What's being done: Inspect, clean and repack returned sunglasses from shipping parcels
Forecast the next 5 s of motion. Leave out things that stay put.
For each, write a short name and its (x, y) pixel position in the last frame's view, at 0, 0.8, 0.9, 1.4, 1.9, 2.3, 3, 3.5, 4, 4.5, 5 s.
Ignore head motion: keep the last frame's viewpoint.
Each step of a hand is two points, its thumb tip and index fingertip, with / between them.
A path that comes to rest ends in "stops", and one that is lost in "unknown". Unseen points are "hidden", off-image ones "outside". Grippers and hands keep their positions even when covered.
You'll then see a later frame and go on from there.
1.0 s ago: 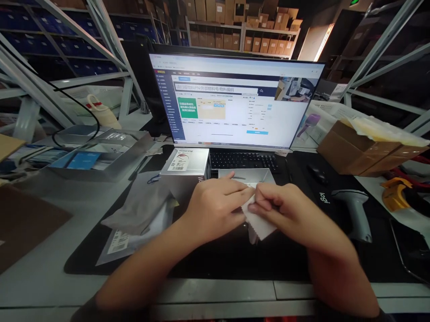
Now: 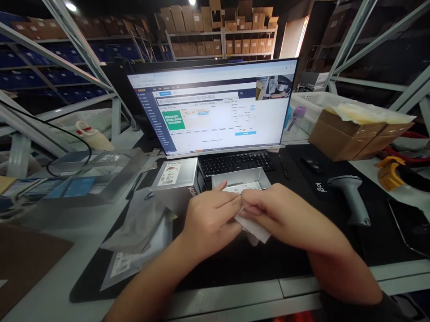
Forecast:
sunglasses with red mirrored lens: (242, 207) (241, 190) (239, 186) (221, 184) (232, 174) (238, 178) (242, 184) (244, 190) (248, 204) (235, 206) (243, 217)
white cleaning cloth: (254, 225) (334, 130) (344, 135) (228, 199) (234, 196) (247, 187) (239, 198) (265, 182) (335, 143) (241, 197) (257, 231)
left hand: (237, 210)/(244, 209) (221, 194)/(225, 187) (214, 192)/(216, 180) (209, 187)/(206, 173) (217, 191)/(219, 171) (224, 195)/(224, 175) (225, 198)/(224, 174) (224, 198)/(237, 177) (226, 202)/(245, 185) (227, 203)/(243, 190) (226, 206)/(239, 196)
right hand: (249, 213)/(269, 216) (351, 124)/(360, 147) (359, 123)/(359, 141) (227, 200)/(251, 219) (235, 188)/(264, 201) (248, 177)/(270, 198) (244, 189)/(264, 215) (268, 169)/(294, 178) (344, 127)/(356, 121) (256, 212)/(252, 215) (260, 225)/(284, 215)

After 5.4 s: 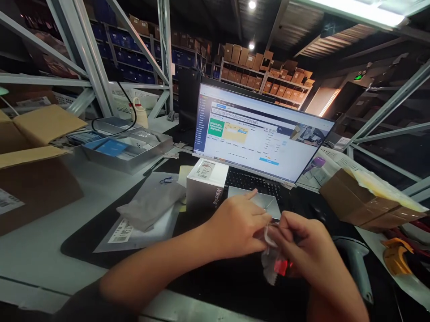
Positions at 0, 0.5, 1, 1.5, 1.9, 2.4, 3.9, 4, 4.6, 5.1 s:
sunglasses with red mirrored lens: (279, 255) (270, 237) (293, 216) (276, 196) (284, 212) (271, 197) (282, 198) (287, 201) (292, 233) (286, 249)
white cleaning cloth: (271, 255) (281, 255) (316, 219) (276, 218) (304, 210) (275, 211) (292, 204) (296, 198) (320, 216) (311, 261)
left hand: (266, 229)/(269, 227) (260, 221)/(268, 222) (261, 218)/(278, 193) (269, 222)/(272, 205) (253, 217)/(280, 217) (270, 214)/(267, 211) (271, 215)/(274, 216) (269, 215)/(272, 220) (268, 234)/(273, 239) (266, 249)/(271, 247)
right hand: (271, 229)/(295, 244) (279, 249)/(312, 254) (310, 216)/(339, 239) (272, 216)/(301, 237) (304, 194)/(320, 212) (269, 209)/(287, 237) (292, 196)/(306, 219) (306, 191)/(313, 211) (338, 214)/(373, 240) (308, 262)/(333, 260)

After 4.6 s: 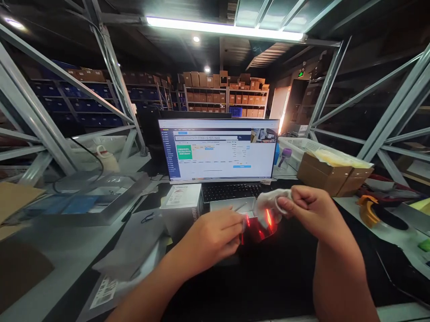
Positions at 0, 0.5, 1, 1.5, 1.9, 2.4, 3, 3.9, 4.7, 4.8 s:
sunglasses with red mirrored lens: (257, 226) (258, 242) (259, 231) (257, 237) (252, 241) (240, 222) (245, 213) (232, 195) (233, 198) (233, 199)
white cleaning cloth: (271, 204) (276, 244) (266, 204) (272, 239) (248, 237) (242, 229) (243, 228) (264, 184) (237, 206) (236, 205)
left hand: (238, 235)/(243, 238) (242, 249)/(245, 246) (240, 242)/(244, 241) (241, 240)/(246, 238) (243, 239)/(242, 244) (239, 235)/(238, 242) (241, 234)/(241, 239) (228, 210)/(231, 208) (235, 217)/(234, 218) (234, 215)/(233, 217)
right hand: (280, 197)/(310, 208) (274, 246)/(291, 236) (265, 199)/(281, 209) (275, 241)/(286, 234) (254, 240)/(265, 237) (251, 236)/(262, 234) (246, 234)/(261, 229) (276, 174)/(268, 184) (233, 210)/(252, 225) (233, 209)/(252, 225)

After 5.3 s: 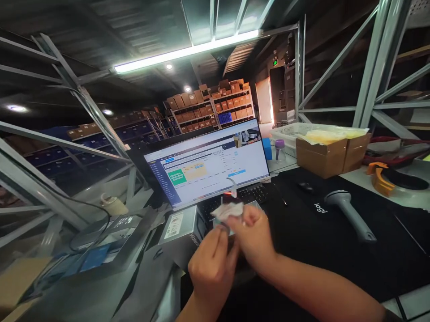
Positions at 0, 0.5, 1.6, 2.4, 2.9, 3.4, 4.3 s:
sunglasses with red mirrored lens: (228, 204) (235, 217) (231, 201) (239, 251) (234, 246) (224, 225) (220, 227)
white cleaning cloth: (227, 213) (237, 201) (243, 196) (257, 240) (243, 251) (265, 174) (230, 212)
left hand: (231, 236)/(229, 233) (234, 235)/(234, 233) (221, 235)/(213, 216) (224, 244)/(224, 232) (227, 245)/(233, 234) (203, 230)/(205, 222) (211, 233)/(210, 218)
right hand: (227, 217)/(253, 227) (238, 197)/(252, 209) (235, 206)/(263, 214) (259, 239)/(278, 241) (251, 249)/(265, 246) (263, 176)/(276, 183) (222, 218)/(251, 229)

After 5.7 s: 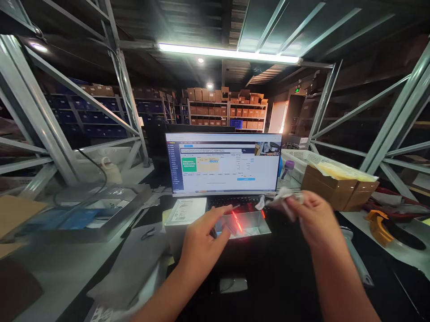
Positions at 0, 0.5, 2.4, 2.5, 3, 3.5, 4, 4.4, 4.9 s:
sunglasses with red mirrored lens: (242, 223) (242, 237) (258, 224) (259, 221) (260, 220) (245, 224) (252, 226) (245, 212) (259, 228)
white cleaning cloth: (286, 200) (260, 240) (266, 221) (265, 217) (263, 237) (244, 234) (259, 215) (246, 224) (305, 200)
left hand: (223, 223)/(232, 208) (234, 236)/(249, 224) (227, 232)/(232, 207) (237, 245)/(238, 215) (243, 256)/(256, 241) (242, 239)/(245, 232) (249, 238)/(251, 243) (242, 233)/(249, 232) (238, 241)/(248, 244)
right hand: (289, 197)/(310, 213) (263, 246)/(291, 247) (262, 219)/(289, 233) (261, 215)/(287, 230) (259, 227)/(292, 237) (242, 232)/(266, 256) (262, 210)/(277, 235) (247, 222)/(268, 245) (300, 198)/(326, 212)

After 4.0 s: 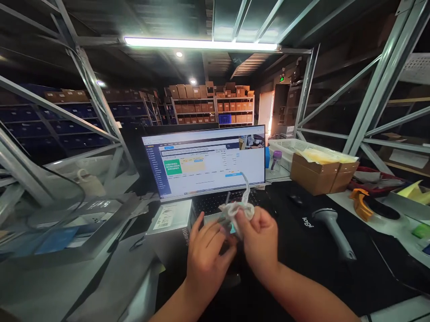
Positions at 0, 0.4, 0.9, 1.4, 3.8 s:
sunglasses with red mirrored lens: (234, 224) (225, 211) (242, 225) (253, 266) hidden
white cleaning cloth: (238, 213) (224, 223) (282, 190) (248, 271) (274, 222)
left hand: (232, 236)/(233, 241) (224, 232)/(229, 231) (222, 241)/(231, 242) (237, 255)/(240, 263) (241, 269)/(233, 244)
right hand: (239, 207)/(258, 230) (224, 222)/(250, 241) (277, 190)/(304, 200) (248, 259)/(264, 254) unknown

